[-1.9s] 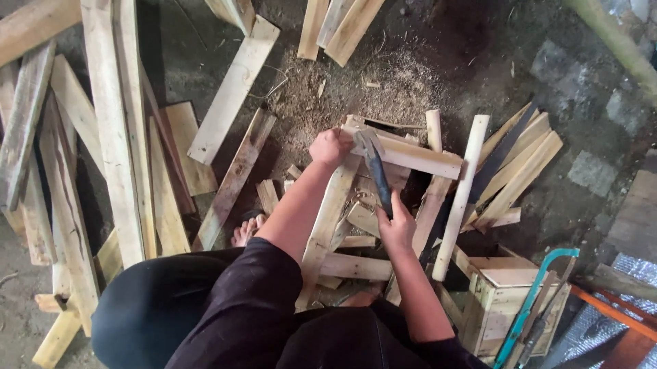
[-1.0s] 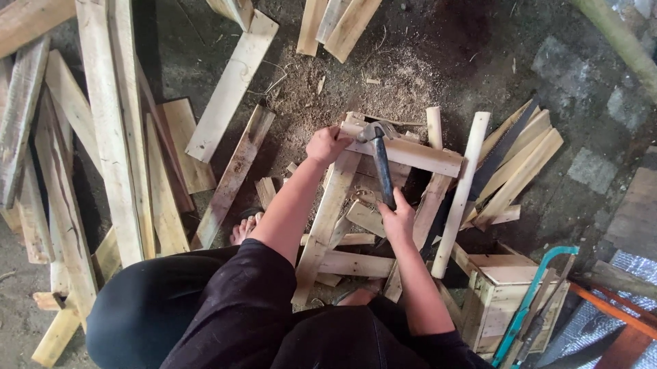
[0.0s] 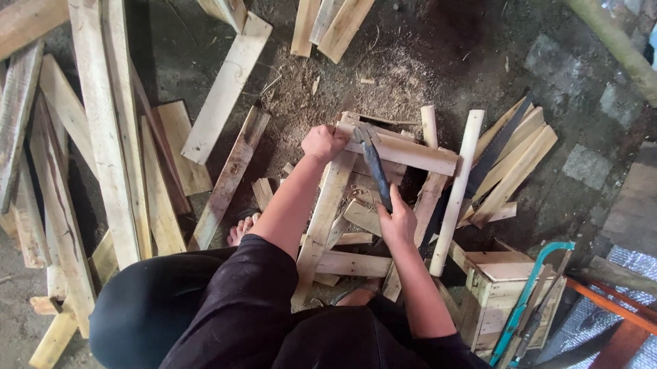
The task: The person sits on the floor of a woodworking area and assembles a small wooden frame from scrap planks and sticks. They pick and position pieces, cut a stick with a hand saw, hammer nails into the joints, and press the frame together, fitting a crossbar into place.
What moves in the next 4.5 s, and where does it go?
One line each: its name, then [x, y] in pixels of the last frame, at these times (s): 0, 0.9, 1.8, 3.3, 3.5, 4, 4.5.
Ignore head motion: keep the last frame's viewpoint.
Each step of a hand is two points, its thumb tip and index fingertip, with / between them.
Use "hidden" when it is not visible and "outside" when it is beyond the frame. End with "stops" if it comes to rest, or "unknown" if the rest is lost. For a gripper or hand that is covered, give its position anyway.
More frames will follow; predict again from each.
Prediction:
left hand: [340, 138]/[335, 141] [340, 139]/[335, 139] [352, 141]/[335, 127] stops

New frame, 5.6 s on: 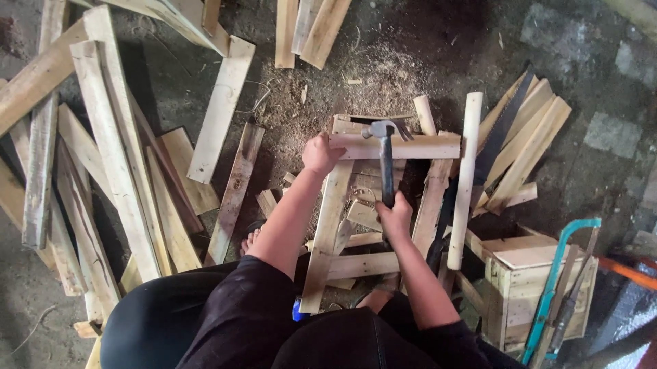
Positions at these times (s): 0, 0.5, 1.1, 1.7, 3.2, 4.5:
claw hammer with dark handle: [386, 161] [436, 165] [423, 168] [415, 176] [421, 170] [440, 207]
small wooden plank frame: [377, 205] [376, 203] [376, 202] [379, 207] [373, 194] [386, 191]
left hand: [345, 152]/[329, 145] [342, 149]/[331, 144] [337, 146]/[333, 146] [332, 147]/[331, 133] [324, 135]/[325, 122] [321, 216]/[320, 215]
right hand: [380, 203]/[385, 200] [422, 198]/[438, 193] [419, 200]/[431, 199] [423, 209]/[435, 207] [422, 201]/[432, 200] [429, 242]/[439, 242]

